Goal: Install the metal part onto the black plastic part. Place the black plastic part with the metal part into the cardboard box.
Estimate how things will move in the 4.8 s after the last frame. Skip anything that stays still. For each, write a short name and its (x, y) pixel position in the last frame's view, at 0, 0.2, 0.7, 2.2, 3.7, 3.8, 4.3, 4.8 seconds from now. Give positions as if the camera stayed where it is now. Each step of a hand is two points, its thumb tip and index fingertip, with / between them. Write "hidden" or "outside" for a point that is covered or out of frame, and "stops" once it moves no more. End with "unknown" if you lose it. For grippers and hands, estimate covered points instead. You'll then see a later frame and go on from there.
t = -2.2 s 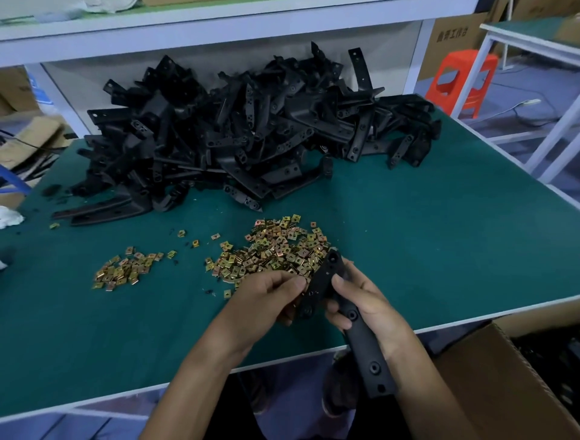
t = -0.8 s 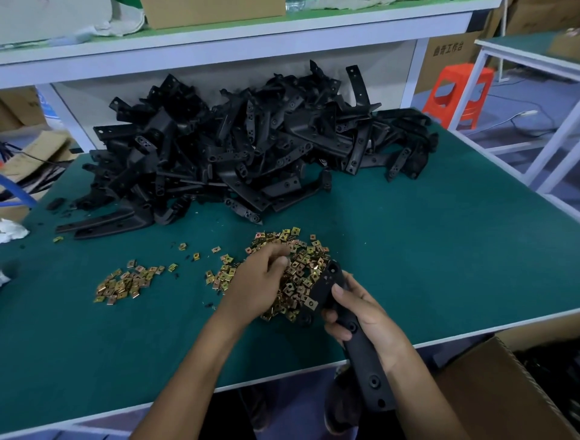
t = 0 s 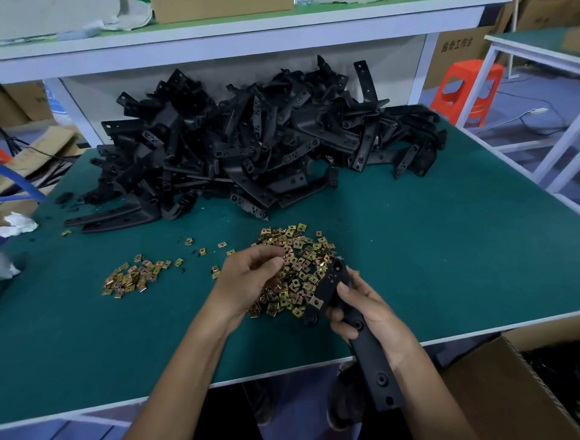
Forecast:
black plastic bracket: (359, 328) (358, 329) (358, 329) (358, 335) (345, 333) (335, 315) outside hidden
brass metal clip: hidden hidden (275, 252) (316, 274) (321, 269) (314, 258) hidden hidden
left hand: (279, 261)/(286, 253) (278, 257)/(286, 253) (277, 257)/(280, 247) (312, 276)/(315, 266) (325, 286)/(319, 268) (317, 274)/(315, 257) (415, 330)/(433, 306) (313, 301)/(319, 281)
right hand: (333, 291)/(326, 276) (331, 290)/(325, 275) (331, 290)/(327, 278) (325, 295)/(321, 267) (334, 294)/(322, 278) (328, 328)/(316, 312) outside (355, 202)/(355, 198)

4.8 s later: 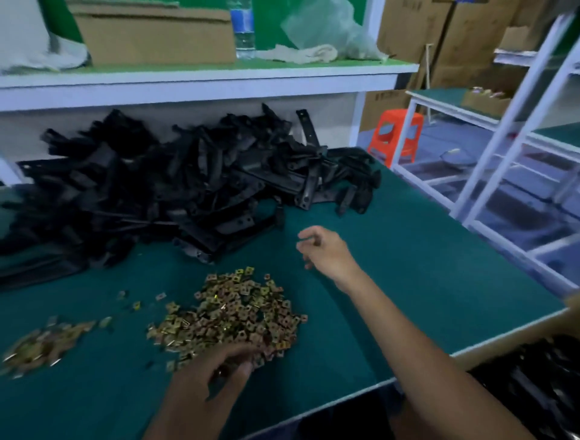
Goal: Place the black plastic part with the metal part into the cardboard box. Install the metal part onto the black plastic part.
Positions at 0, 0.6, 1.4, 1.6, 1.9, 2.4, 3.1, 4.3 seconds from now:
black plastic bracket: (252, 231) (334, 202) (315, 362) (297, 385) (280, 408) (279, 415) (277, 414) (272, 419)
brass metal clip: hidden hidden hidden (235, 309) (243, 339) (240, 349) (236, 362) (232, 367)
left hand: (254, 360)/(260, 335) (229, 313)/(240, 305) (253, 286)/(261, 276) (232, 308)/(237, 308) (246, 325)/(248, 341) (246, 358)/(242, 369) (271, 320)/(263, 315) (198, 307)/(207, 299)
right hand: (299, 243)/(300, 239) (348, 198)/(351, 200) (299, 347)/(299, 322) (271, 348)/(260, 369) (250, 368)/(254, 406) (240, 391)/(253, 426) (239, 382)/(249, 412) (237, 388)/(247, 411)

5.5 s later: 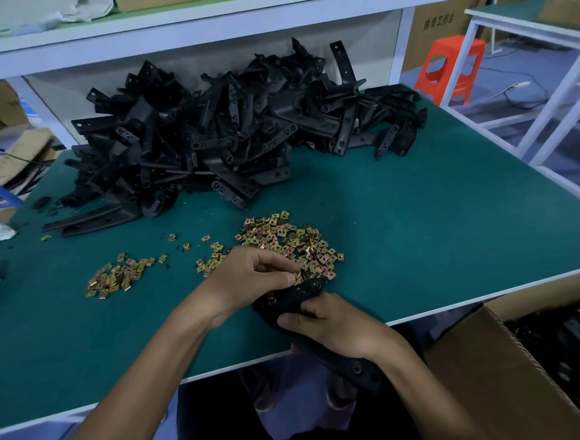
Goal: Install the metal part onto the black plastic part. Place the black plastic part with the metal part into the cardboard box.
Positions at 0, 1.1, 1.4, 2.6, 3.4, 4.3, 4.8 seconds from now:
black plastic bracket: (313, 342) (367, 333) hidden hidden hidden hidden hidden
black plastic bracket: hidden hidden hidden (334, 150) (406, 251) (314, 246) (312, 249)
brass metal clip: (272, 299) (337, 278) hidden hidden hidden hidden hidden
brass metal clip: (297, 279) (367, 284) hidden hidden hidden hidden hidden
left hand: (293, 279)/(299, 272) (354, 303)/(346, 250) (360, 299)/(356, 270) (256, 263)/(263, 254) (284, 220)/(287, 218) (243, 240)/(249, 230) (262, 245)/(269, 240)
right hand: (280, 314)/(289, 334) (384, 361)/(381, 352) outside/(575, 368) (349, 141)/(365, 150) (428, 282)/(433, 276) (319, 274)/(317, 265) (318, 268)/(321, 268)

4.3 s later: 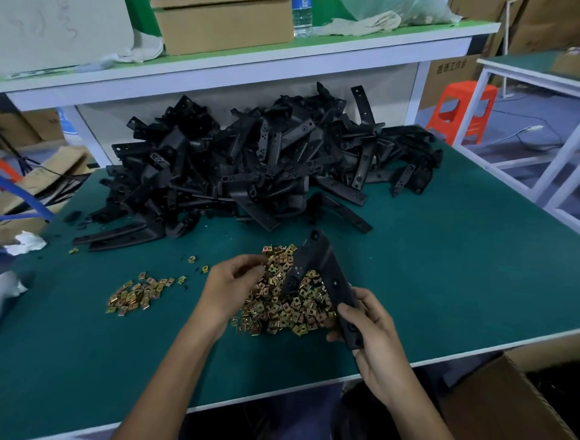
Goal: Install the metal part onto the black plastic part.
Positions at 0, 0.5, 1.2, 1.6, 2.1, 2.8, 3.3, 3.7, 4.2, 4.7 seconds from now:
black plastic bracket: (333, 279) (331, 283) (328, 278) (328, 279) (328, 279) (326, 283) (320, 285) (320, 285) (315, 289) (347, 312)
brass metal clip: hidden hidden (290, 275) (289, 276) (290, 277) (287, 282) (283, 288) (283, 288) (281, 292) (306, 306)
brass metal clip: hidden hidden hidden hidden hidden (276, 255) (286, 255) (284, 254) (285, 263) (321, 278)
left hand: (262, 268)/(269, 259) (282, 275)/(289, 271) (265, 244)/(265, 243) (264, 250)/(265, 246) (272, 253)/(267, 254) (270, 259)/(281, 245) (280, 260)/(287, 250) (278, 250)/(278, 271) (282, 254)/(279, 278) (317, 257)/(317, 274)
right hand: (337, 309)/(335, 299) (336, 303)/(338, 303) (331, 300)/(334, 303) (331, 299)/(333, 304) (329, 299)/(334, 304) (331, 304)/(332, 305) (327, 307)/(329, 305) (327, 306)/(329, 306) (320, 307)/(323, 309) (353, 336)/(355, 338)

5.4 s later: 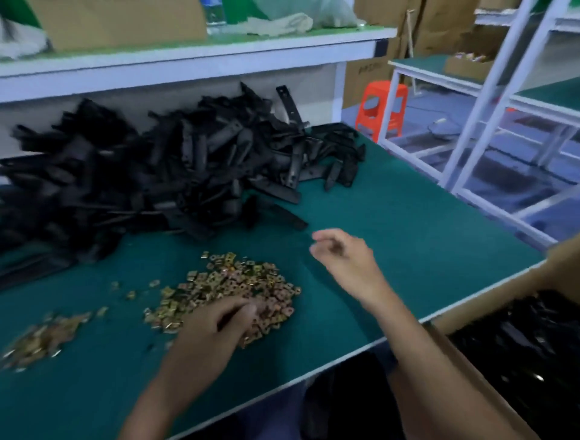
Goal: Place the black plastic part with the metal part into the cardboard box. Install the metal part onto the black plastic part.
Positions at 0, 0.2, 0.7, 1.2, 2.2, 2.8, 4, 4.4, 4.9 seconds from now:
black plastic bracket: (275, 212) (273, 211) (326, 246) (297, 301) (309, 312) (307, 312) (302, 316) (308, 310) (300, 307)
brass metal clip: hidden hidden hidden hidden hidden hidden (245, 320) (257, 315) (257, 329)
left hand: (254, 306)/(268, 305) (224, 311)/(234, 316) (247, 257)/(254, 246) (213, 266)/(224, 262) (253, 324)/(260, 319) (250, 331)/(256, 327) (249, 325)/(249, 315) (225, 297)/(224, 293) (206, 285)/(209, 274)
right hand: (311, 246)/(309, 237) (278, 220)/(292, 207) (335, 272)/(338, 252) (327, 309)/(331, 287) (276, 328)/(277, 305) (272, 327)/(275, 305) (262, 323)/(269, 305) (270, 316)/(275, 298) (264, 320)/(259, 303)

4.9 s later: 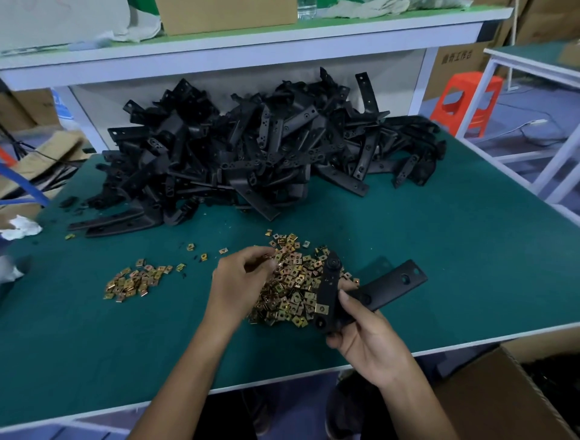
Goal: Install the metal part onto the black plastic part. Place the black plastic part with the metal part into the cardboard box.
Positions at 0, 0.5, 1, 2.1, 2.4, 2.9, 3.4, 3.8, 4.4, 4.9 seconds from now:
black plastic bracket: (368, 297) (367, 294) (366, 295) outside hidden hidden hidden hidden hidden hidden
black plastic bracket: hidden hidden hidden hidden hidden (303, 171) (410, 169) (383, 275) (404, 298) (395, 290)
left hand: (273, 260)/(277, 251) (306, 268)/(314, 263) (314, 283)/(313, 273) (406, 342)/(427, 342) (342, 322)/(356, 324) (270, 316)/(281, 316) (274, 313)/(285, 306) (353, 294)/(355, 273) (302, 237)/(303, 233) (308, 242)/(305, 240)
right hand: (332, 301)/(324, 285) (332, 294)/(327, 288) (331, 294)/(326, 286) outside (447, 291)/(457, 279) (294, 168)/(301, 158) (434, 139)/(438, 139) (420, 273)/(407, 262) (377, 284)/(371, 265) (367, 271)/(347, 260)

